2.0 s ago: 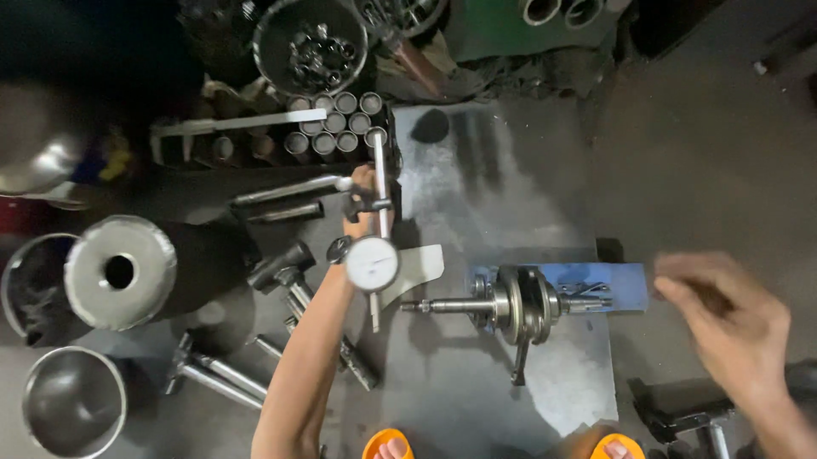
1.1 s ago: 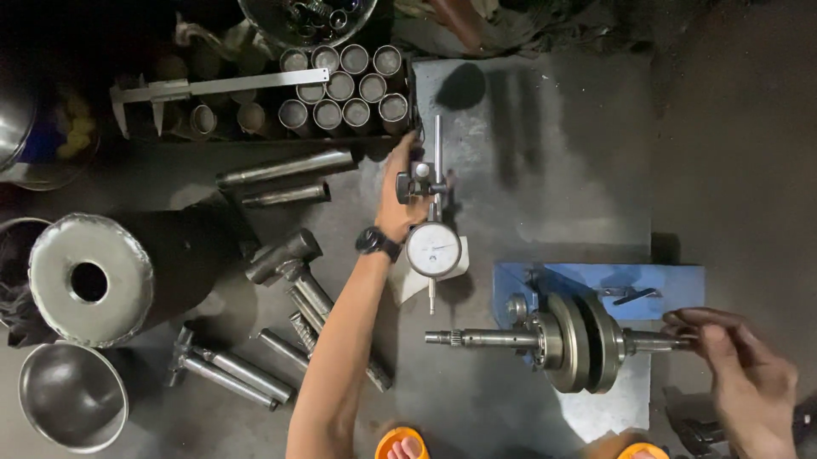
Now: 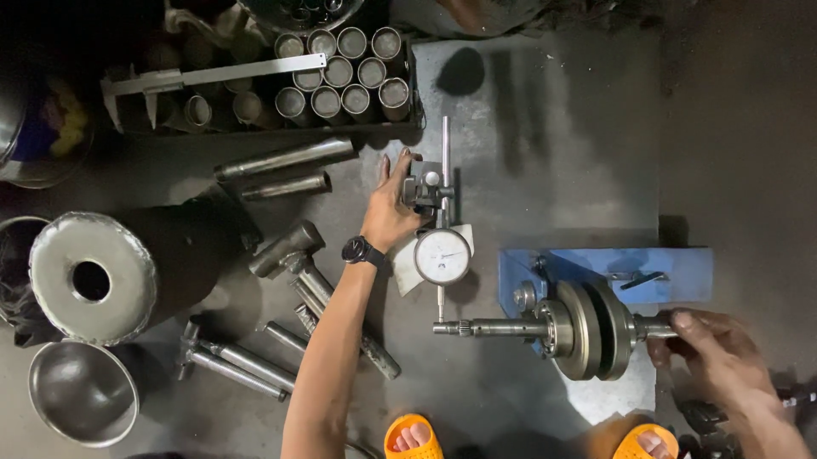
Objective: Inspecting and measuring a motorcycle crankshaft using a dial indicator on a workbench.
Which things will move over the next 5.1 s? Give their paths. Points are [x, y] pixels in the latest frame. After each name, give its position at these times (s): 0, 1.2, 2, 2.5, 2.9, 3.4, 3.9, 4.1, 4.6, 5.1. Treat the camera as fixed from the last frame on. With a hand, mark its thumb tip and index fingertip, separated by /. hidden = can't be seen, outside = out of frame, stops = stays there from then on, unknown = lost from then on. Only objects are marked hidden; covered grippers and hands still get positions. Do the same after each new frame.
steel motorcycle crankshaft: [585, 330] [587, 329] [580, 324] [577, 326] [579, 328] [577, 326] [580, 327] [578, 325] [548, 314] outside
left hand: [430, 212]/[412, 153] [428, 217]/[413, 157] [453, 307]/[435, 276] [532, 358]/[507, 289] [539, 357]/[512, 291] [537, 360]/[510, 290] [537, 358]/[511, 294] [535, 357]/[510, 293] [475, 329]/[481, 309] outside
right hand: [676, 313]/[665, 338] [696, 312]/[663, 304] [665, 343]/[662, 308] [660, 329]/[662, 320] [662, 334]/[654, 307] [671, 316]/[662, 327] [660, 346]/[657, 303] [672, 319]/[656, 297] [632, 333]/[625, 310] outside

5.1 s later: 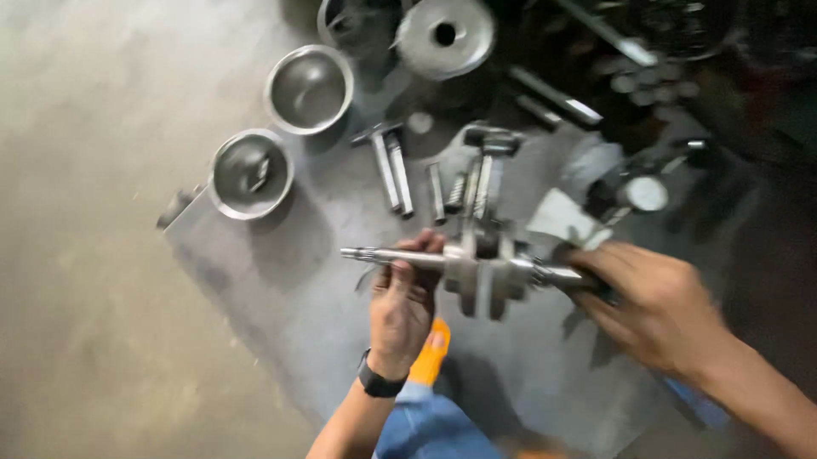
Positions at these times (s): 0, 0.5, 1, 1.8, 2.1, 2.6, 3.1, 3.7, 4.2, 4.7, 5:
steel motorcycle crankshaft: [485, 269] [333, 253] [334, 241] [332, 238] [332, 238] [332, 238] [332, 238] [332, 238] [332, 238] [326, 257] [501, 292]
short ribbed metal wedge punch: [457, 191] [457, 191] [457, 191] [444, 257] [365, 267] [322, 227] [340, 238] [369, 248] [410, 219] stops
steel rod with flared end: [435, 193] [435, 193] [435, 193] [435, 193] [445, 192] [464, 245] [340, 222] [425, 234] [444, 192] [436, 198] [436, 198]
left hand: [403, 269]/[416, 248] [310, 275]/[310, 268] [315, 263]/[314, 258] [440, 264]/[424, 238] [371, 272]/[372, 260] [321, 231]/[319, 215] [335, 245]/[321, 220] [360, 248]/[348, 225] [354, 274]/[359, 267] [290, 268]/[303, 259] [428, 266]/[442, 254]
right hand: [573, 305]/[573, 270] [376, 246]/[375, 238] [376, 235]/[374, 222] [442, 238]/[446, 231] [438, 214]/[459, 205] [455, 252]/[457, 256] [315, 243]/[331, 254] [408, 252]/[416, 245] [422, 220]/[436, 205] [372, 257]/[372, 246] [560, 350]/[566, 321]

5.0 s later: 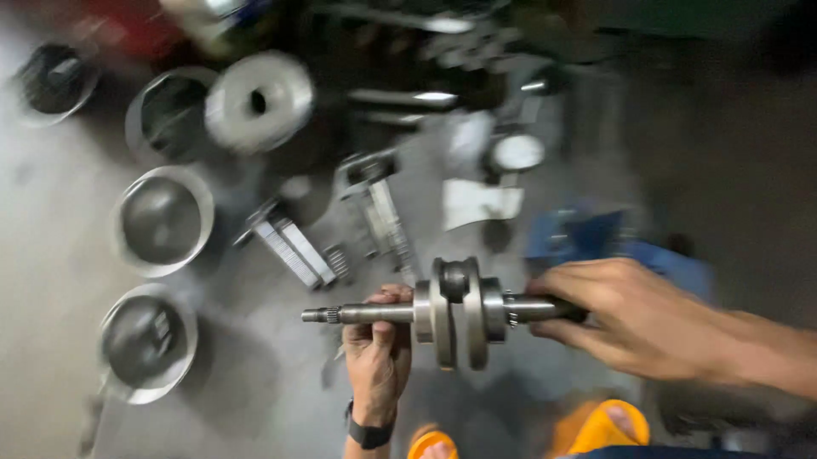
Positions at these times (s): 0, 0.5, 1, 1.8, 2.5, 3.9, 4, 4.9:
steel motorcycle crankshaft: [457, 312] [670, 262] [629, 256] [624, 252] [607, 279] [613, 276] [604, 281] [594, 293]
dial indicator on magnetic stand: [517, 144] [517, 144] [517, 144] [517, 144] [517, 144] [517, 144] [517, 144] [511, 182]
left hand: [376, 321]/[385, 299] [576, 262]/[581, 247] [560, 262]/[557, 250] [557, 259]/[555, 249] [604, 268]/[564, 231] [604, 271]/[565, 233] [594, 274]/[558, 234] [484, 176]/[498, 141]
right hand: [542, 339]/[534, 305] [745, 303]/[743, 268] [677, 286]/[672, 263] [668, 285]/[667, 257] [661, 321]/[655, 325] [659, 328]/[658, 301] [662, 323]/[664, 313] [673, 305]/[656, 316]

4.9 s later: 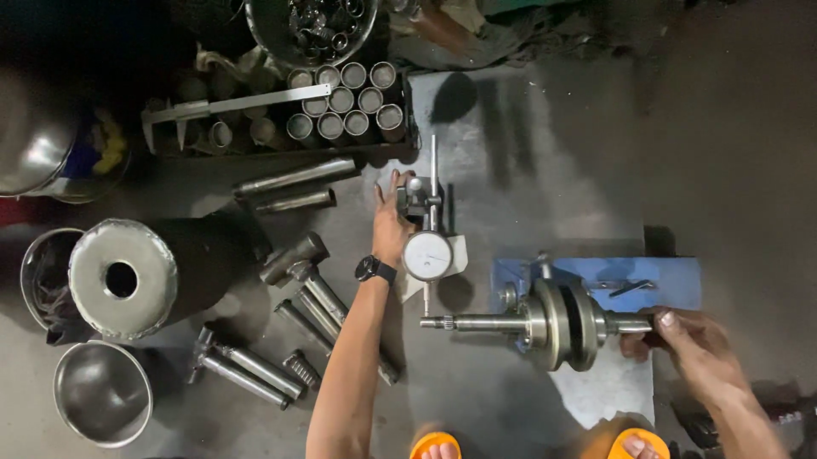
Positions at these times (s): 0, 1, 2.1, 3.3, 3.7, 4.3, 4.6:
steel motorcycle crankshaft: [563, 324] [573, 325] [560, 331] [534, 299] [667, 414] outside outside
left hand: [413, 217]/[412, 178] [416, 220]/[407, 174] [524, 363]/[494, 295] [465, 315]/[470, 311] [706, 395]/[719, 399] outside [816, 392]/[796, 361]
right hand: [655, 317]/[642, 328] [648, 327]/[642, 317] [637, 345]/[635, 312] [603, 300]/[596, 290] [661, 424]/[646, 375] outside outside

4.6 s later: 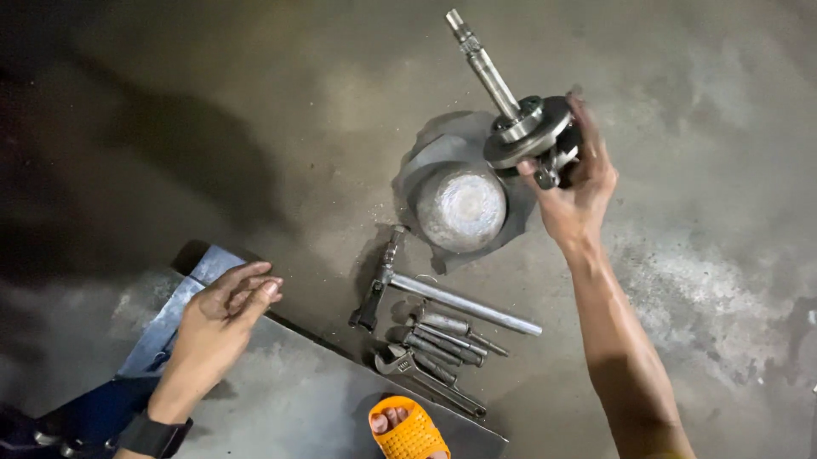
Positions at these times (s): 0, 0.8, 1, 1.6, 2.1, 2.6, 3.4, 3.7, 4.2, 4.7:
steel motorcycle crankshaft: [532, 138] outside outside outside outside [213, 436] [225, 427] [235, 419] [229, 424] [296, 373]
left hand: [269, 288]/[269, 271] outside outside outside outside outside outside outside outside outside
right hand: [510, 169]/[560, 109] outside/[143, 367] outside/[162, 407] [195, 431]/[167, 419] [188, 437]/[163, 424] [272, 341]/[278, 339] [306, 351]/[295, 325] [302, 315]/[319, 320] [303, 339]/[300, 320] [313, 316]/[324, 303]

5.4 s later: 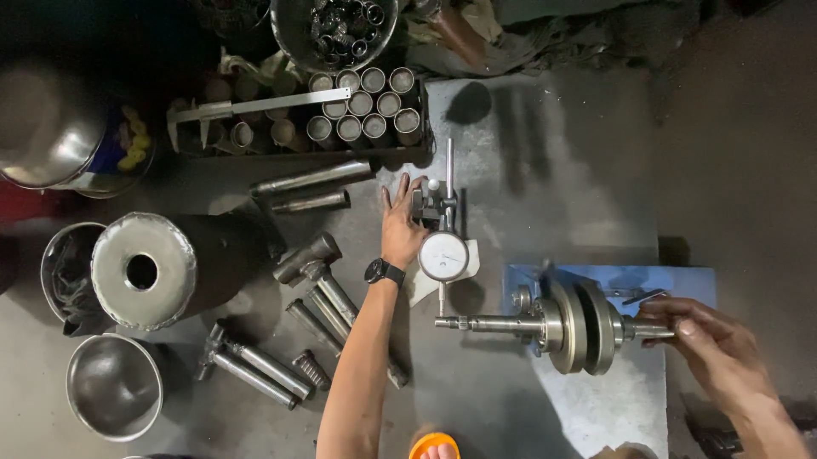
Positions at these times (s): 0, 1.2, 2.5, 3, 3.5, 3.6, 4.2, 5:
steel motorcycle crankshaft: [578, 328] [572, 328] [555, 344] outside outside outside outside [575, 343]
left hand: [426, 225]/[422, 179] [537, 361]/[507, 296] [478, 347]/[481, 325] outside [799, 324]/[770, 299] [779, 310]/[752, 293] [665, 404]/[667, 370] [510, 353]/[506, 333]
right hand: [673, 323]/[656, 312] [657, 340]/[655, 322] [628, 340]/[616, 310] outside/[779, 339] outside outside outside [646, 364]/[636, 326]

